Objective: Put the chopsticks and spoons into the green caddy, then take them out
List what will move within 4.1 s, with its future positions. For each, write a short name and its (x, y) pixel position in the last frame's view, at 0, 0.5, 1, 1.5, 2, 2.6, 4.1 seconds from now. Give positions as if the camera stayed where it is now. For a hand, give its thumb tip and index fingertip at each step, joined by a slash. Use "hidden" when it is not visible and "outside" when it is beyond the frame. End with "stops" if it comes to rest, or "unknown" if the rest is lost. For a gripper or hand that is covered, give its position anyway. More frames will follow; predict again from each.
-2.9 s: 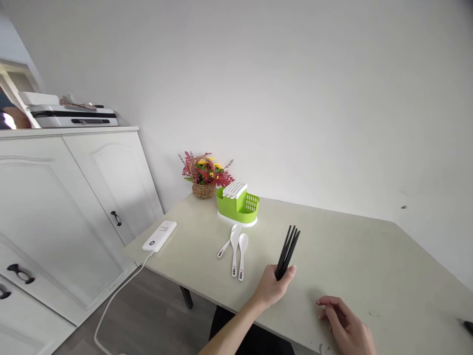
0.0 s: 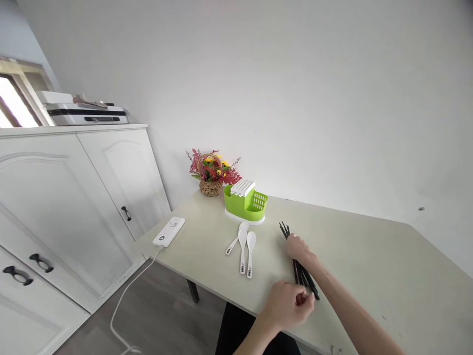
bunch of black chopsticks: (299, 261) (298, 265) (297, 270) (295, 271) (296, 261) stops
three white spoons: (243, 247) (243, 247) (243, 247) (243, 247) (243, 247) (246, 239) (251, 241)
left hand: (313, 298)/(301, 309) (312, 297)/(301, 309) (311, 297)/(301, 310) (309, 295)/(301, 310) (302, 289)/(292, 306) (250, 256)/(242, 242) (247, 253)/(248, 251)

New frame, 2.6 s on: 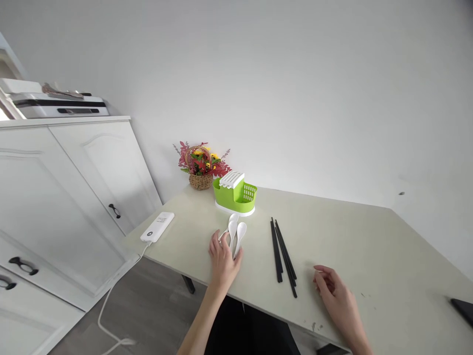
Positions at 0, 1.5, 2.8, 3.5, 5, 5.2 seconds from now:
three white spoons: (235, 233) (240, 234) (245, 238) (319, 246) (315, 245) (312, 244)
left hand: (238, 248)/(230, 236) (236, 246)/(237, 244) (241, 245)/(241, 245) (314, 255)/(314, 258) (312, 261)/(310, 237) (281, 212)/(275, 194)
right hand: (318, 274)/(316, 272) (317, 275)/(316, 274) (318, 268)/(321, 271) (330, 260)/(330, 251) (321, 264)/(329, 252) (322, 263)/(330, 252)

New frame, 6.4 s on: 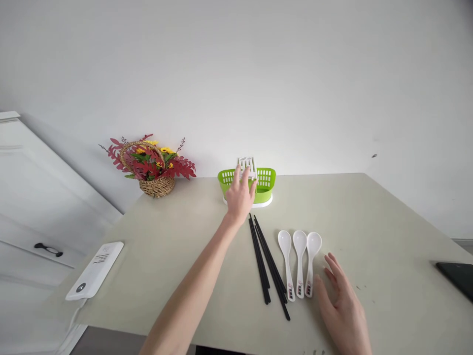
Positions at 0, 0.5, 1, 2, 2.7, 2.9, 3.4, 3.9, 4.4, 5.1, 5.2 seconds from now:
green caddy with white rack: (248, 184) (280, 191) (286, 197) stops
left hand: (259, 180)/(251, 168) (290, 195)/(290, 175) (262, 208)/(260, 188) (242, 220)/(246, 221) (247, 224)/(251, 225) (247, 225)/(252, 225) (247, 226)/(252, 226) (246, 223)/(250, 224) (246, 223)/(250, 224) (246, 224)/(250, 226) (248, 223)/(249, 229)
right hand: (317, 276)/(325, 256) (318, 276)/(325, 255) (319, 277)/(325, 256) (315, 279)/(314, 269) (281, 259)/(280, 258) (278, 260)/(281, 257) (276, 263)/(282, 263) (270, 261)/(275, 264) (270, 259)/(276, 267) (267, 258)/(274, 270) (265, 257)/(272, 270)

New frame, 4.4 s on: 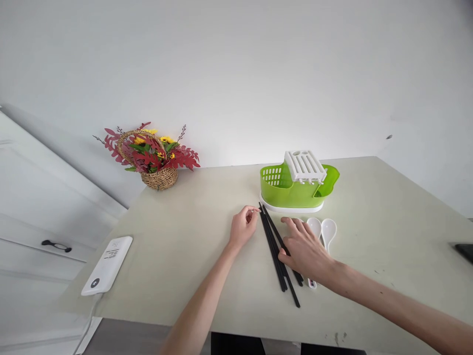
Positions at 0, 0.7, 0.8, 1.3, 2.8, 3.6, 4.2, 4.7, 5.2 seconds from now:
pair of black chopsticks: hidden hidden hidden (269, 235) (263, 228) (263, 228) (268, 225) stops
left hand: (256, 213)/(260, 213) (257, 213)/(260, 216) (258, 212)/(260, 219) (265, 211)/(268, 228) (249, 201)/(259, 214) (248, 201)/(257, 212) (258, 205)/(265, 209) stops
right hand: (283, 247)/(289, 254) (281, 247)/(289, 258) (280, 245)/(288, 258) (273, 245)/(275, 253) (268, 235)/(277, 252) (267, 241)/(279, 254) (275, 237)/(291, 251) (280, 235)/(295, 252) (283, 237)/(295, 253)

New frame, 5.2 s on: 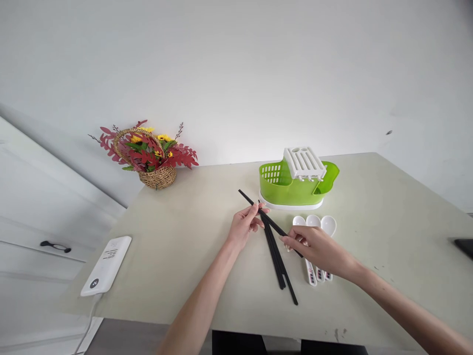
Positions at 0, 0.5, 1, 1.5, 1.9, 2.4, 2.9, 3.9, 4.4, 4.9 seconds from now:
pair of black chopsticks: (271, 223) (276, 224) (227, 153) (284, 149) (282, 151) stops
pair of black chopsticks: hidden hidden hidden hidden hidden hidden (269, 243) (220, 228) (238, 225) (290, 241)
left hand: (259, 204)/(265, 206) (263, 207)/(265, 211) (214, 144)/(213, 147) (291, 141)/(279, 148) (285, 144)/(276, 148) (259, 201)/(254, 210) (269, 231)/(260, 239) (219, 231)/(217, 234) (241, 228)/(238, 232) (293, 229)/(286, 228)
right hand: (282, 235)/(294, 250) (296, 247)/(306, 263) (375, 251)/(369, 264) (379, 250)/(374, 264) (375, 249)/(372, 265) (369, 250)/(367, 262) (366, 249)/(364, 259) (368, 250)/(365, 261) (371, 248)/(367, 260) (350, 251)/(344, 266)

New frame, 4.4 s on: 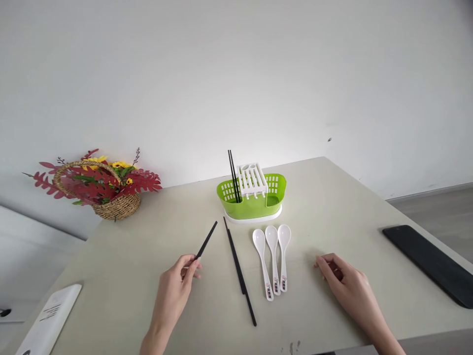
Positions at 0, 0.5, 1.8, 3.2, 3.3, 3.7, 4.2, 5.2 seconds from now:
pair of black chopsticks: (197, 257) (239, 271) (242, 278) (194, 241) (170, 224) (205, 171) (226, 177) (235, 178)
left hand: (198, 260)/(199, 264) (238, 259)/(239, 255) (242, 272)/(247, 269) (187, 239)/(193, 239) (168, 221)/(174, 221) (211, 171)/(212, 174) (234, 177)/(228, 185) (218, 222)/(214, 228)
right hand: (318, 259)/(319, 270) (298, 268)/(298, 281) (281, 290)/(282, 306) (281, 292)/(276, 299) (281, 292)/(277, 300) (281, 291)/(281, 303) (281, 289)/(283, 304) (279, 285)/(282, 300)

